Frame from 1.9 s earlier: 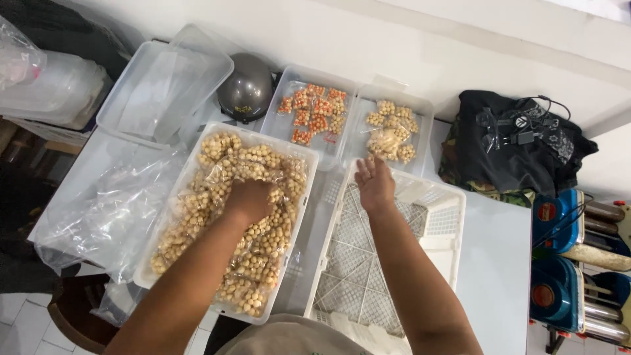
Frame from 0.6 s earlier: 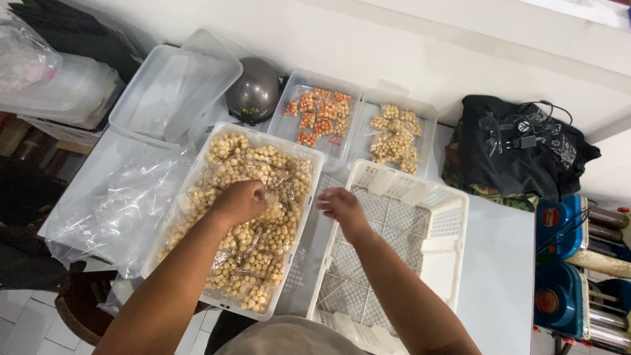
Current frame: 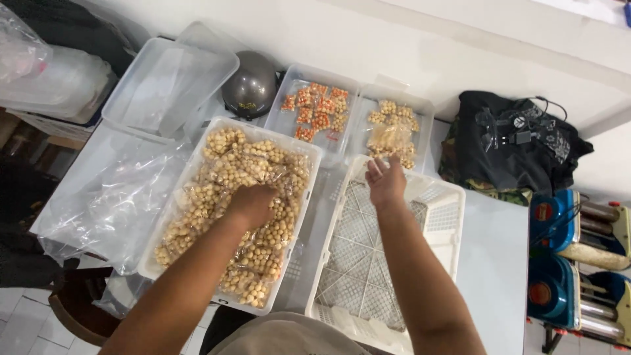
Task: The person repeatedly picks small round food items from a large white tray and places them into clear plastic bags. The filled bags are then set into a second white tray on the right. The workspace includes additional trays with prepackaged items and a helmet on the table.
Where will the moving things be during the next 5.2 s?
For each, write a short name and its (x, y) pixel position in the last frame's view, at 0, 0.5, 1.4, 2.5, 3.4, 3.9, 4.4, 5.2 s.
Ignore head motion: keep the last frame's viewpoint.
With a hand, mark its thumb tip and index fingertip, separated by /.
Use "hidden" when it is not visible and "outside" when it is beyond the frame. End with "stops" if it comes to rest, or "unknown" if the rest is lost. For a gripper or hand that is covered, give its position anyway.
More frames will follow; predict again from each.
left hand: (270, 213)/(277, 197) (293, 201)/(297, 193) (298, 226)/(291, 207) (233, 191)/(240, 180) (244, 239)/(252, 220) (240, 209)/(244, 197) (244, 216)/(240, 198) (257, 218)/(259, 203)
right hand: (391, 154)/(384, 159) (327, 200)/(326, 188) (294, 216)/(292, 205) (248, 201)/(254, 189) (284, 162)/(295, 156) (280, 209)/(280, 208) (329, 180)/(330, 184) (353, 172)/(350, 171)

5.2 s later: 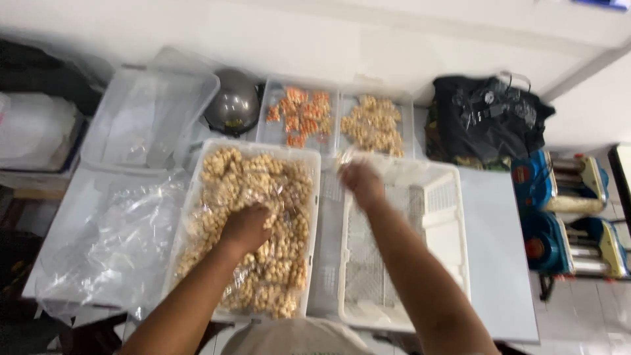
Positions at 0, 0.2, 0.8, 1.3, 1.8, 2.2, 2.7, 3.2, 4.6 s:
packet of beige snack balls: hidden hidden hidden (258, 237) (264, 233) (296, 203) hidden hidden hidden
packet of beige snack balls: hidden hidden hidden hidden hidden hidden (260, 186) (282, 193) hidden
left hand: (272, 226)/(269, 212) (269, 229)/(262, 208) (265, 211)/(269, 199) (254, 249)/(249, 241) (259, 241)/(259, 234) (254, 212)/(255, 193) (260, 195)/(256, 192) (270, 197)/(263, 189) (267, 205)/(262, 207)
right hand: (354, 164)/(350, 163) (358, 160)/(355, 160) (280, 209)/(282, 206) (334, 171)/(332, 168) (263, 247)/(258, 222) (312, 192)/(313, 196) (326, 186)/(320, 185) (285, 196)/(288, 195) (292, 201)/(295, 197)

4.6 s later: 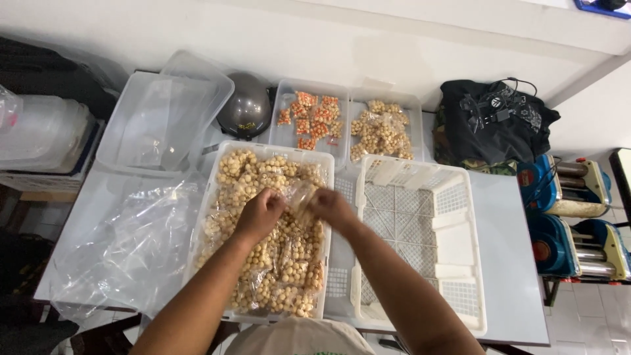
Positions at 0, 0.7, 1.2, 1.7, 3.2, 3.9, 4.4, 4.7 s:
packet of beige snack balls: hidden (298, 231) (299, 229) (309, 212) hidden hidden hidden hidden
packet of beige snack balls: hidden hidden hidden hidden hidden hidden (298, 221) (363, 156)
left hand: (288, 208)/(281, 210) (291, 238)/(293, 236) (297, 225)/(299, 225) (297, 249)/(294, 233) (299, 232)/(294, 240) (282, 265)/(283, 257) (292, 216)/(287, 213) (264, 270)/(271, 261)
right hand: (310, 204)/(313, 200) (304, 238)/(298, 220) (301, 233)/(301, 219) (319, 206)/(327, 212) (297, 246)/(294, 226) (332, 197)/(327, 195) (304, 223)/(303, 221) (374, 168)/(368, 166)

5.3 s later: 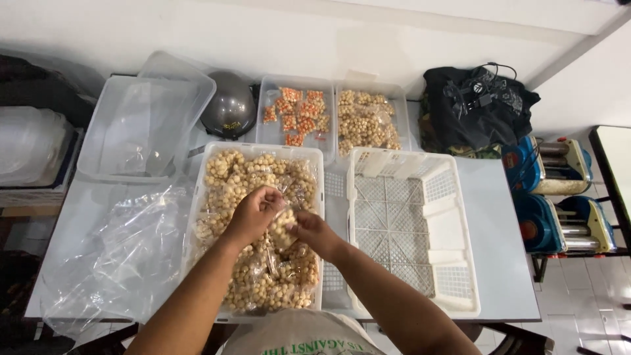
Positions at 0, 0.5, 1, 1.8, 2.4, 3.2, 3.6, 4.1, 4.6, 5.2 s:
packet of beige snack balls: (283, 227) (317, 189) hidden hidden hidden hidden hidden hidden hidden hidden
packet of beige snack balls: hidden hidden (283, 293) (338, 161) hidden hidden hidden hidden hidden hidden
packet of beige snack balls: hidden hidden hidden (281, 215) (325, 167) hidden hidden hidden hidden hidden
packet of beige snack balls: hidden hidden hidden hidden hidden (276, 257) (272, 245) hidden hidden hidden
packet of beige snack balls: hidden hidden hidden hidden hidden hidden hidden hidden (284, 237) (295, 222)
left hand: (278, 203)/(278, 198) (293, 293)/(296, 281) (292, 277)/(294, 290) (281, 221)/(277, 206) (285, 231)/(280, 220) (248, 286)/(257, 288) (273, 235)/(279, 222) (241, 238)/(222, 201) (263, 245)/(261, 210) (273, 265)/(263, 223)
right hand: (281, 227)/(282, 229) (328, 190)/(325, 197) (318, 204)/(314, 208) (344, 167)/(340, 173) (328, 179)/(326, 178) (288, 254)/(285, 254) (274, 268)/(270, 252) (282, 240)/(285, 242) (284, 239)/(285, 237) (298, 227)/(306, 233)

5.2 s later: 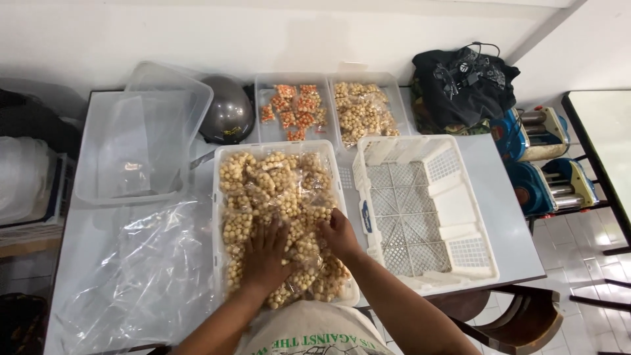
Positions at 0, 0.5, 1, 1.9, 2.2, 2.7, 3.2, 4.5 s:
packet of orange snack balls: hidden hidden hidden (360, 116) (360, 116) (360, 116) (352, 98) (310, 124)
packet of beige snack balls: (317, 217) (357, 152) hidden hidden hidden hidden hidden hidden
left hand: (302, 263)/(286, 222) (316, 252)/(306, 221) (292, 249)/(283, 227) (273, 226)/(273, 207) (273, 219)/(269, 204) (271, 213)/(269, 206) (272, 212)/(271, 206) (287, 185)/(285, 178)
right hand: (320, 221)/(330, 226) (358, 151)/(360, 154) (359, 157)/(354, 158) (357, 142)/(352, 144) (296, 204)/(290, 196) (341, 126)/(338, 121) (342, 115)/(350, 108) (353, 114)/(346, 121)

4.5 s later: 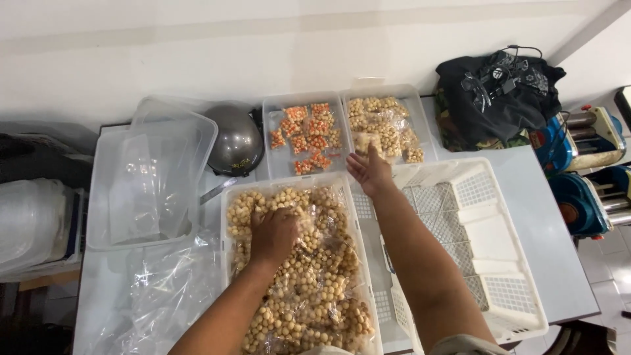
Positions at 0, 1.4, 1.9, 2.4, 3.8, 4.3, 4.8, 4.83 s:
packet of beige snack balls: hidden (313, 212) (371, 137) hidden hidden hidden hidden hidden
packet of beige snack balls: hidden hidden hidden hidden hidden (300, 218) (382, 132) (382, 132)
left hand: (297, 230)/(295, 221) (305, 206)/(306, 213) (297, 230)/(293, 217) (302, 203)/(305, 208) (270, 225)/(267, 213) (297, 212)/(294, 209) (280, 237)/(272, 225) (280, 236)/(273, 225)
right hand: (368, 146)/(360, 152) (314, 224)/(310, 215) (374, 149)/(370, 154) (308, 218)/(310, 210) (367, 162)/(368, 162) (295, 229)/(291, 208) (377, 149)/(376, 151) (370, 155)/(369, 156)

